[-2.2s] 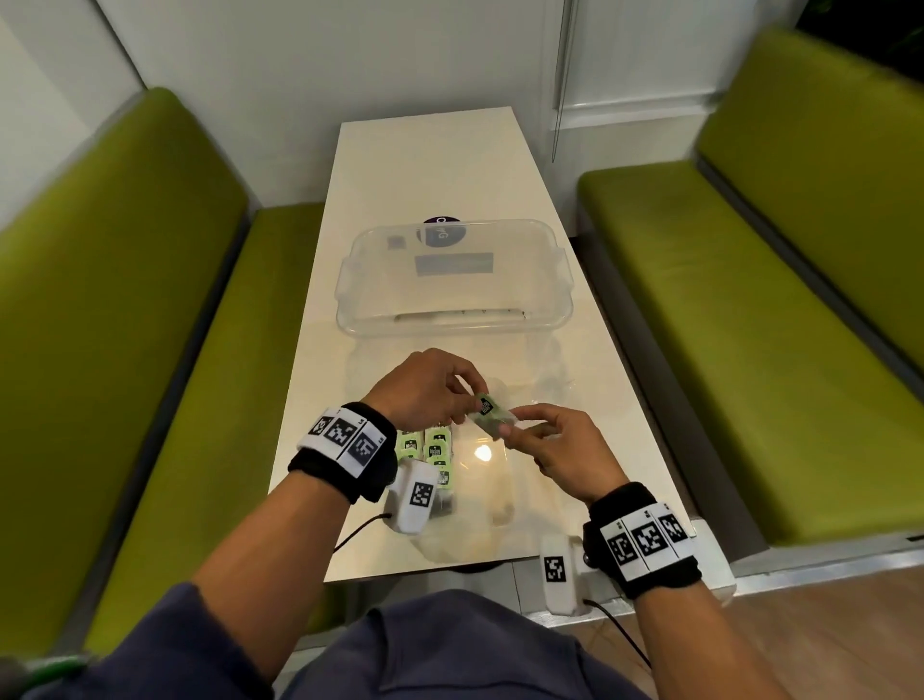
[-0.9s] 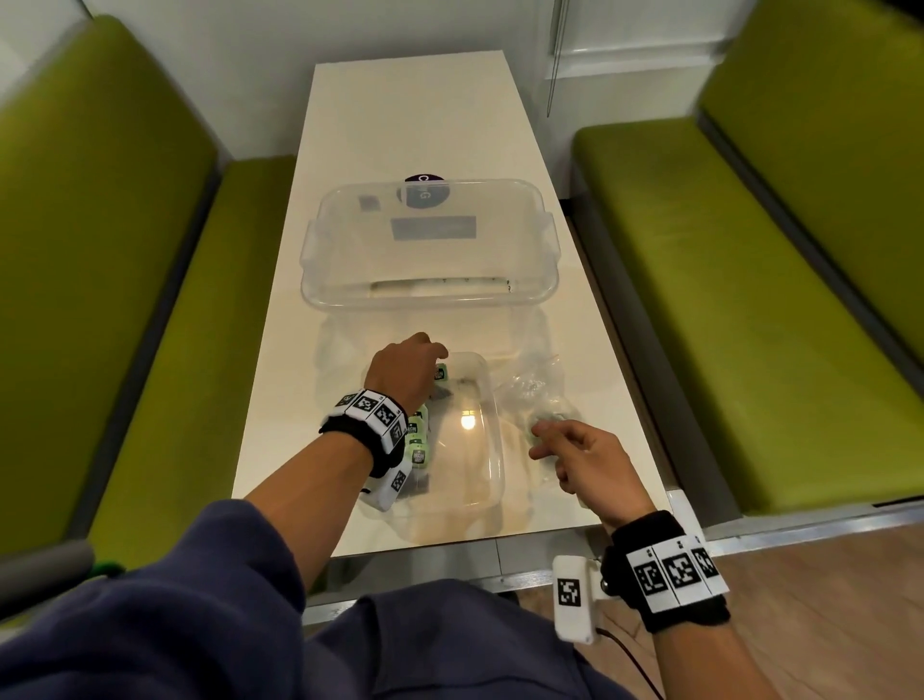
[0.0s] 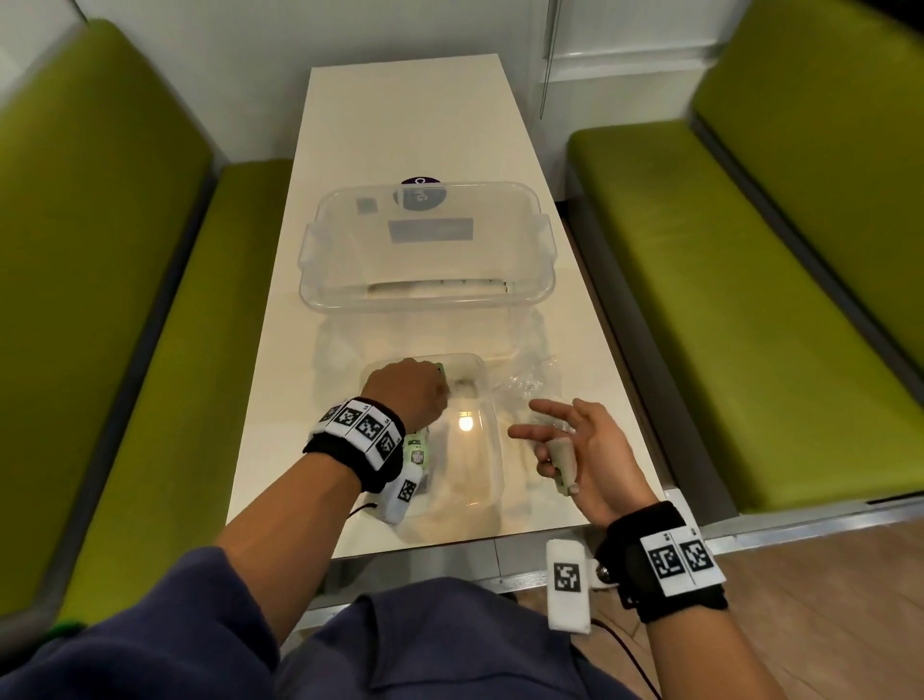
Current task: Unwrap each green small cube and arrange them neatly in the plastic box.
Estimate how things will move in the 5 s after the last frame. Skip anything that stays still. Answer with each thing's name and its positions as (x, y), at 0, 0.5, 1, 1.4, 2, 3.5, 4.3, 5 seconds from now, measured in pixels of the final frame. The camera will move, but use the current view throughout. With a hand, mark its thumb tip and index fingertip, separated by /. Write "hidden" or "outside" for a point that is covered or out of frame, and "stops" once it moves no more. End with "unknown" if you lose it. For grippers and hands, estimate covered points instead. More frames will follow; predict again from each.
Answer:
green-tagged tea sachet: (563, 462) (524, 414) (502, 405) (477, 401) (442, 395) hidden hidden hidden
clear plastic bag: (533, 395) (533, 395) (533, 395) (533, 395) (533, 395) (517, 393) (428, 407) (453, 420)
bunch of tea sachets: hidden hidden hidden hidden hidden (545, 403) (466, 401) (490, 414)
left hand: (445, 390)/(443, 396) (521, 441)/(505, 419) (472, 386)/(480, 389) (458, 392)/(461, 384) (433, 384)/(441, 384) (463, 369)/(487, 357) (443, 418)/(463, 370) (468, 433)/(470, 393)
right hand: (572, 404)/(534, 406) (531, 430)/(522, 384) (523, 420)/(515, 379) (489, 419)/(495, 405) (487, 441)/(496, 417) (536, 437)/(558, 366) (497, 428)/(505, 368) (507, 442)/(508, 392)

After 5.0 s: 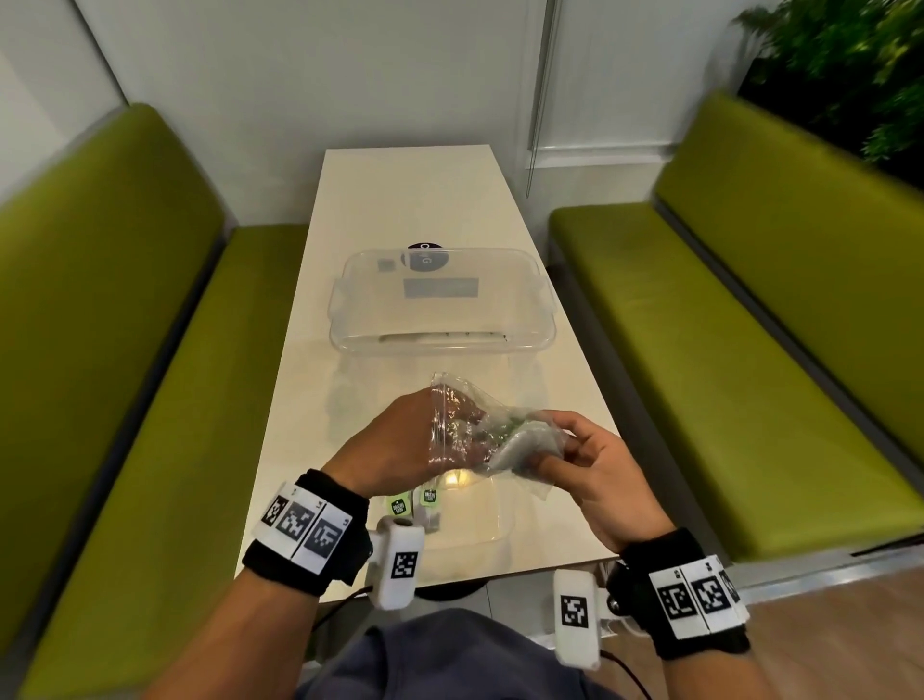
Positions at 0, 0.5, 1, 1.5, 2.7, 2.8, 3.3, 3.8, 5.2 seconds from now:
clear plastic bag: (494, 434) (500, 434) (514, 415) (526, 426) (548, 451) (547, 452) hidden hidden hidden
bunch of tea sachets: (513, 440) (511, 438) (492, 405) (472, 403) (459, 416) (460, 416) (479, 452) (493, 429) (510, 456)
left hand: (497, 454)/(495, 421) (497, 464)/(510, 417) (489, 420)/(475, 392) (480, 411)/(461, 397) (458, 421)/(447, 421) (460, 423)/(448, 421) (486, 458)/(478, 446) (493, 438)/(485, 424) (461, 430)/(479, 405)
right hand: (527, 466)/(527, 422) (539, 458)/(538, 421) (549, 445)/(552, 412) (563, 456)/(560, 423) (568, 467)/(580, 456) (570, 456)/(595, 445) (484, 423)/(470, 431) (504, 411)/(492, 408) (508, 407)/(476, 433)

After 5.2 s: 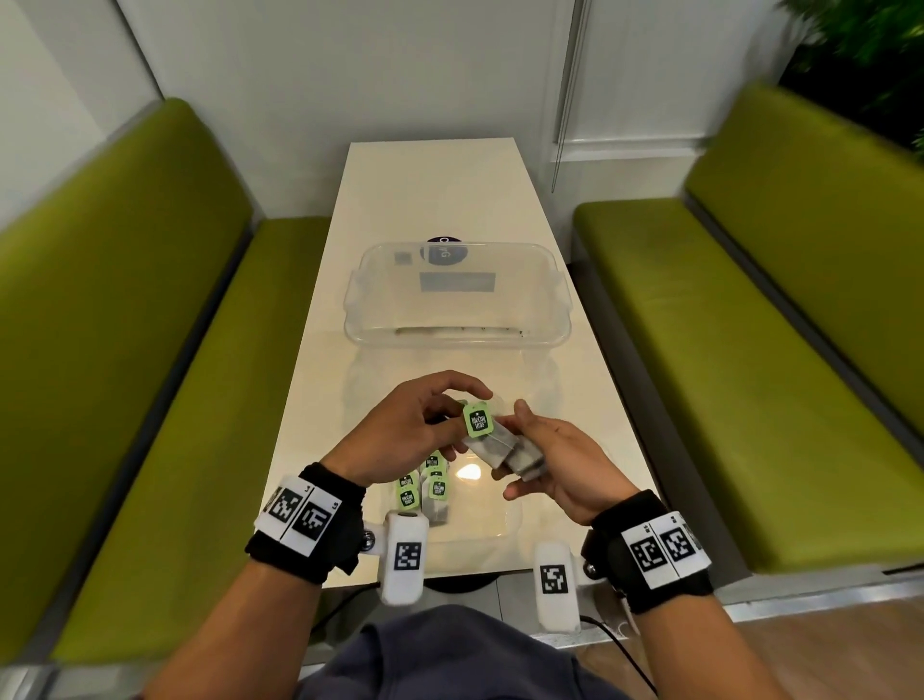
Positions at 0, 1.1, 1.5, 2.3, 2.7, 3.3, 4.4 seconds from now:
bunch of tea sachets: (517, 453) (519, 422) (517, 418) (522, 410) (520, 401) (522, 414) (530, 443)
left hand: (468, 424)/(487, 400) (469, 409)/(473, 405) (462, 404)/(462, 409) (465, 406)/(473, 402) (468, 411)/(478, 407) (466, 408)/(475, 405) (475, 415)/(499, 406)
right hand: (516, 404)/(483, 428) (500, 433)/(497, 429) (501, 435)/(498, 426) (503, 420)/(500, 421) (504, 410)/(506, 418) (502, 424)/(503, 429) (509, 429)/(502, 437)

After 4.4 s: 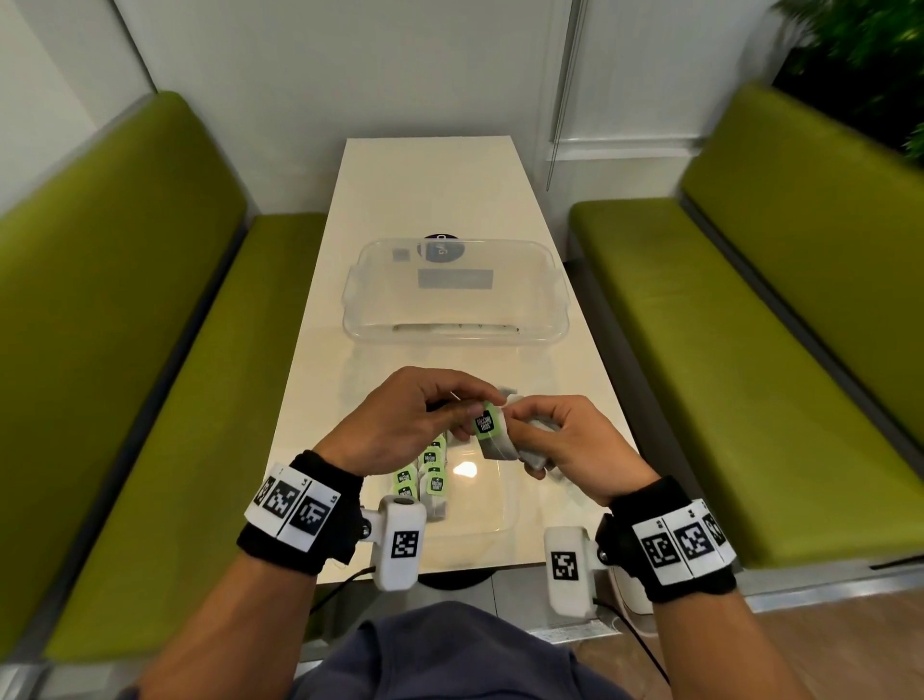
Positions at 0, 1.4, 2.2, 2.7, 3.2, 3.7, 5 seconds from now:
bunch of tea sachets: (530, 437) (533, 435) (578, 424) (562, 432) (555, 449) (571, 460) (580, 452)
green-tagged tea sachet: (492, 432) (485, 407) (461, 429) (462, 425) (462, 429) (464, 435) hidden
green-tagged tea sachet: hidden hidden hidden hidden (519, 406) (492, 409) (464, 441)
left hand: (475, 409)/(500, 401) (467, 395)/(472, 390) (453, 416)/(468, 420) (456, 404)/(466, 403) (510, 412)/(512, 410) (480, 383)/(487, 393) (481, 402)/(484, 399)
right hand: (509, 424)/(502, 432) (501, 424)/(506, 437) (575, 411)/(569, 427) (563, 433)/(549, 430) (541, 439)/(530, 433) (559, 445)/(549, 435) (561, 445)/(580, 415)

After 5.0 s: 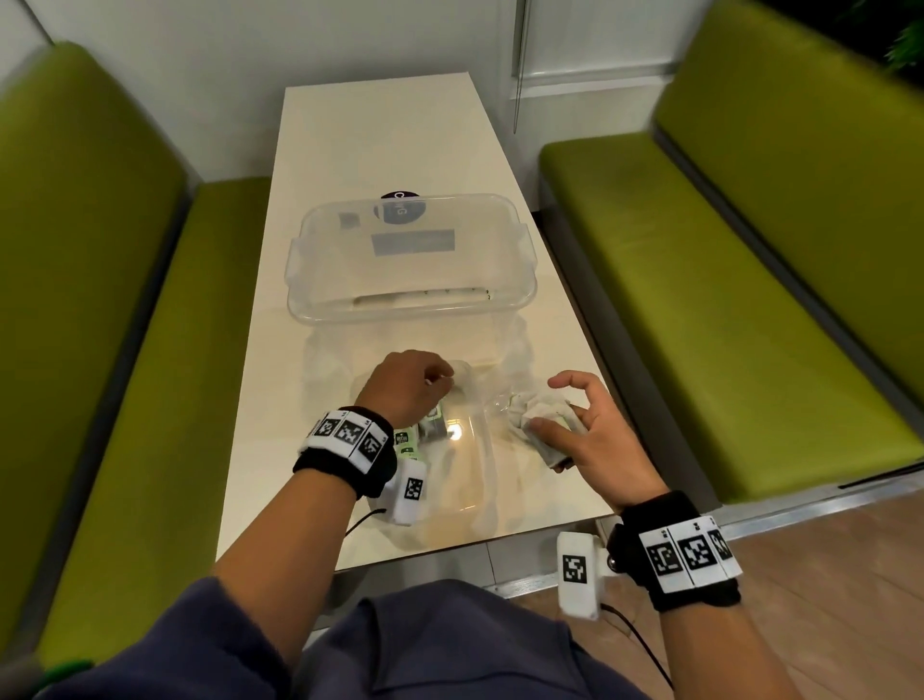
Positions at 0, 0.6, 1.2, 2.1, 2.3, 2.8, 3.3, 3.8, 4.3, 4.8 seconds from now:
bunch of tea sachets: (552, 426) (536, 424) (550, 424) (543, 424) (531, 422) (543, 431) (546, 417) (543, 413) (547, 416) (557, 408)
green-tagged tea sachet: hidden (496, 394) (429, 402) (427, 441) stops
green-tagged tea sachet: hidden hidden hidden hidden hidden (509, 406) (504, 401) (497, 397) (491, 389) (469, 373)
left hand: (448, 378)/(451, 373) (482, 389)/(485, 384) (421, 399)/(425, 389) (458, 386)/(459, 386) (498, 404)/(502, 408) (486, 399)/(490, 398) (469, 394)/(490, 378) (491, 399)/(496, 385) (476, 375)/(478, 372) (456, 382)/(468, 352)
right hand: (531, 420)/(550, 386) (516, 418)/(518, 387) (534, 418)/(529, 394) (522, 417)/(524, 390) (506, 419)/(514, 385) (546, 372)/(506, 410) (516, 405)/(512, 394) (512, 410)/(514, 400) (514, 408)/(516, 402) (526, 396)/(529, 391)

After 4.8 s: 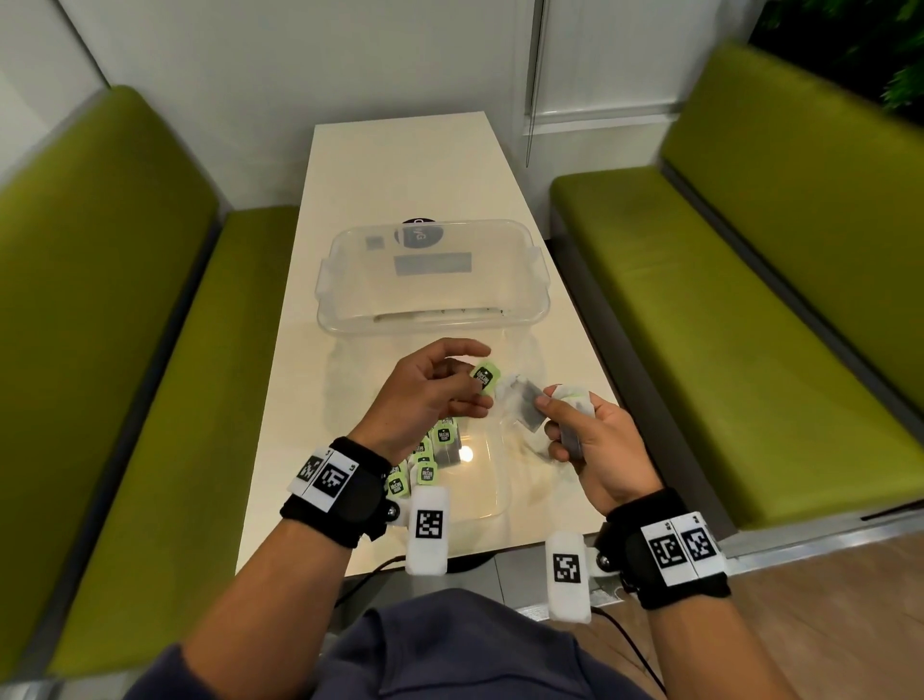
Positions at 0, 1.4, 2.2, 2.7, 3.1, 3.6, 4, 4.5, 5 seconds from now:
bunch of tea sachets: (570, 414) (560, 407) (548, 413) (533, 412) (555, 423) (562, 424) (549, 437) (520, 427) (528, 424)
green-tagged tea sachet: (488, 380) (517, 396) (498, 409) (478, 412) (466, 413) (455, 414) (447, 415) hidden hidden
left hand: (476, 388)/(487, 360) (503, 384)/(510, 379) (495, 391)/(500, 381) (483, 392)/(479, 391) (455, 430)/(455, 428) (451, 436)/(445, 435) (445, 424)/(444, 416) (510, 425)/(511, 406) (510, 413)/(507, 417)
right hand: (541, 402)/(544, 398) (528, 394)/(530, 394) (512, 408)/(512, 410) (502, 408)/(501, 412) (532, 409)/(526, 418) (541, 405)/(535, 422) (556, 441)/(525, 422) (515, 441)/(515, 402) (508, 438)/(527, 403)

